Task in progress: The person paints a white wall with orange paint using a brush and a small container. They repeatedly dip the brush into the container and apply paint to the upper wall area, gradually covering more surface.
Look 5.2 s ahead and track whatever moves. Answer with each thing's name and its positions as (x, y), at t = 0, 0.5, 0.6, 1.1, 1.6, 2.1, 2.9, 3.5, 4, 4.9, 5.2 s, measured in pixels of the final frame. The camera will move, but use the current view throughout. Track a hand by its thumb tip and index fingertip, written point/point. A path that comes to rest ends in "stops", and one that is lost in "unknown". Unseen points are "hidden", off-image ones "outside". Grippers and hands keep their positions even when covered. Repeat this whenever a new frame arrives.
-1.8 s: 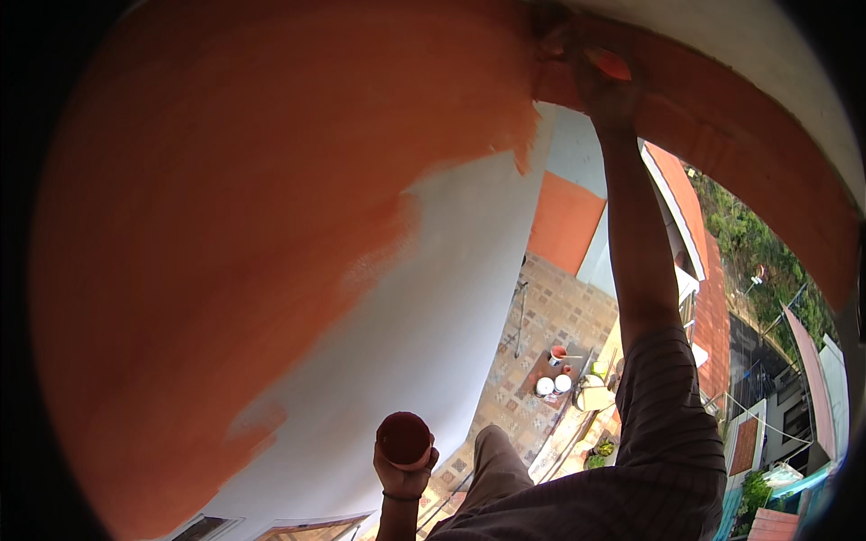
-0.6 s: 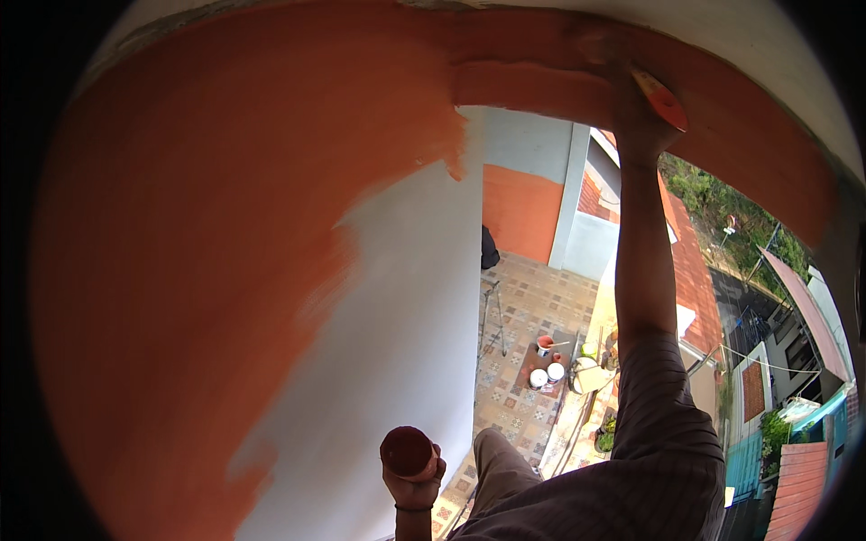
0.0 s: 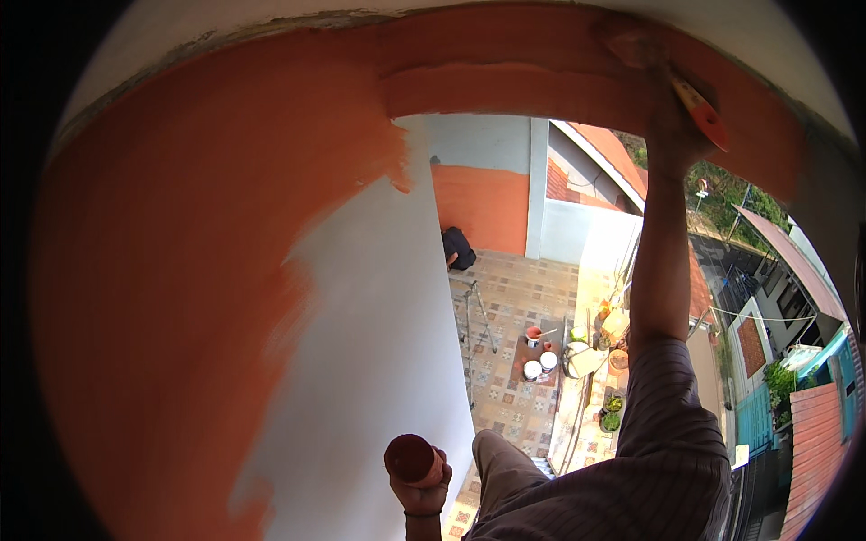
paintbrush with orange-tipped handle: (667, 76) (769, 130) (767, 128) (748, 105) (726, 87) (711, 122) (729, 98) (692, 83) (647, 73) (772, 156) (728, 109)
right hand: (650, 70)/(670, 67) (763, 123)/(766, 117) (764, 118)/(766, 113) (742, 92)/(745, 93) (724, 87)/(726, 76) (705, 118)/(703, 98) (727, 112)/(725, 84) (690, 94)/(685, 63) (646, 81)/(643, 51) (769, 144)/(774, 136) (715, 96)/(720, 85)

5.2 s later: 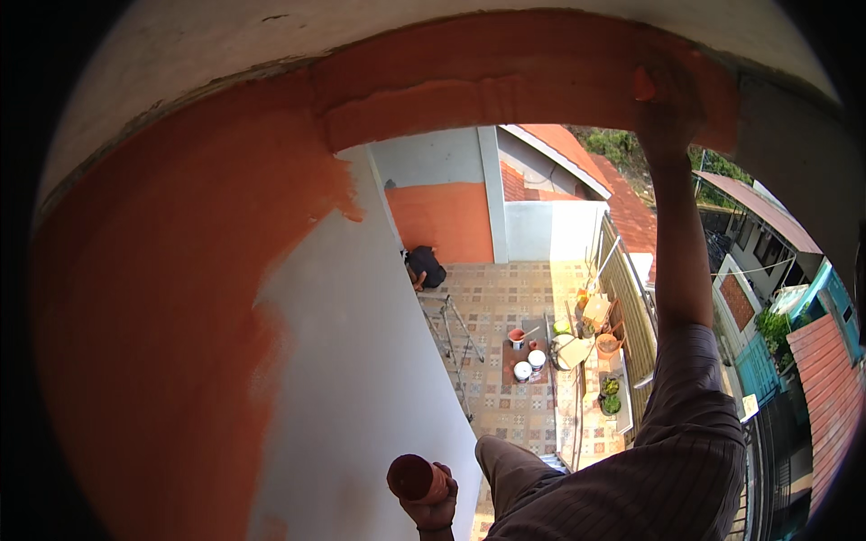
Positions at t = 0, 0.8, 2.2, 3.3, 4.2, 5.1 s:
paintbrush with orange-tipped handle: (651, 77) (552, 84) (485, 384) (436, 285) (387, 177) (375, 169)
small orange paint container: (417, 480) (417, 486) (421, 496) (413, 529) outside outside
left hand: (398, 477)/(415, 464) (394, 487)/(415, 472) (401, 497)/(418, 481) (393, 524)/(411, 502) (393, 538)/(403, 518) (389, 540)/(401, 518)
right hand: (636, 68)/(639, 56) (548, 88)/(544, 73) (504, 359)/(494, 371) (450, 275)/(450, 272) (393, 167)/(391, 164) (390, 157)/(386, 158)

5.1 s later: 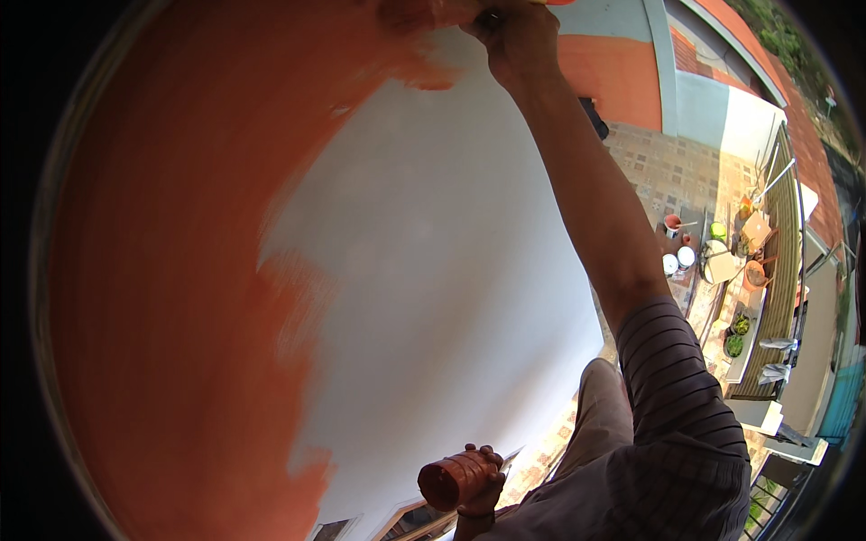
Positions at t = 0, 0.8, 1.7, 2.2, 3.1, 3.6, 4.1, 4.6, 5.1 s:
paintbrush with orange-tipped handle: (467, 8) outside outside (542, 74) (470, 54) (507, 2) outside outside outside
right hand: outside outside outside (542, 62)/(543, 59) (453, 50)/(450, 47) (479, 9)/(481, 1) outside outside outside

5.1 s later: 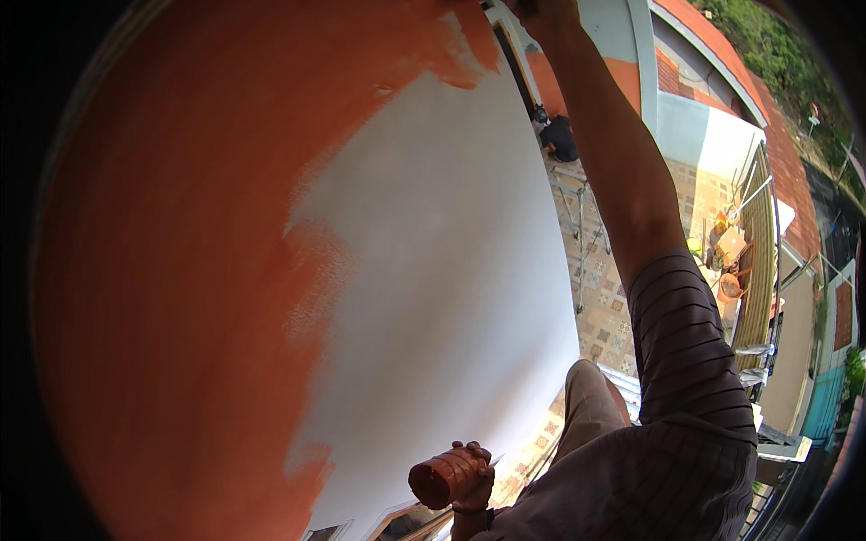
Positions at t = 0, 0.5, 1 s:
paintbrush with orange-tipped handle: (514, 3) (570, 1) (556, 29)
right hand: outside outside (556, 14)/(554, 9)

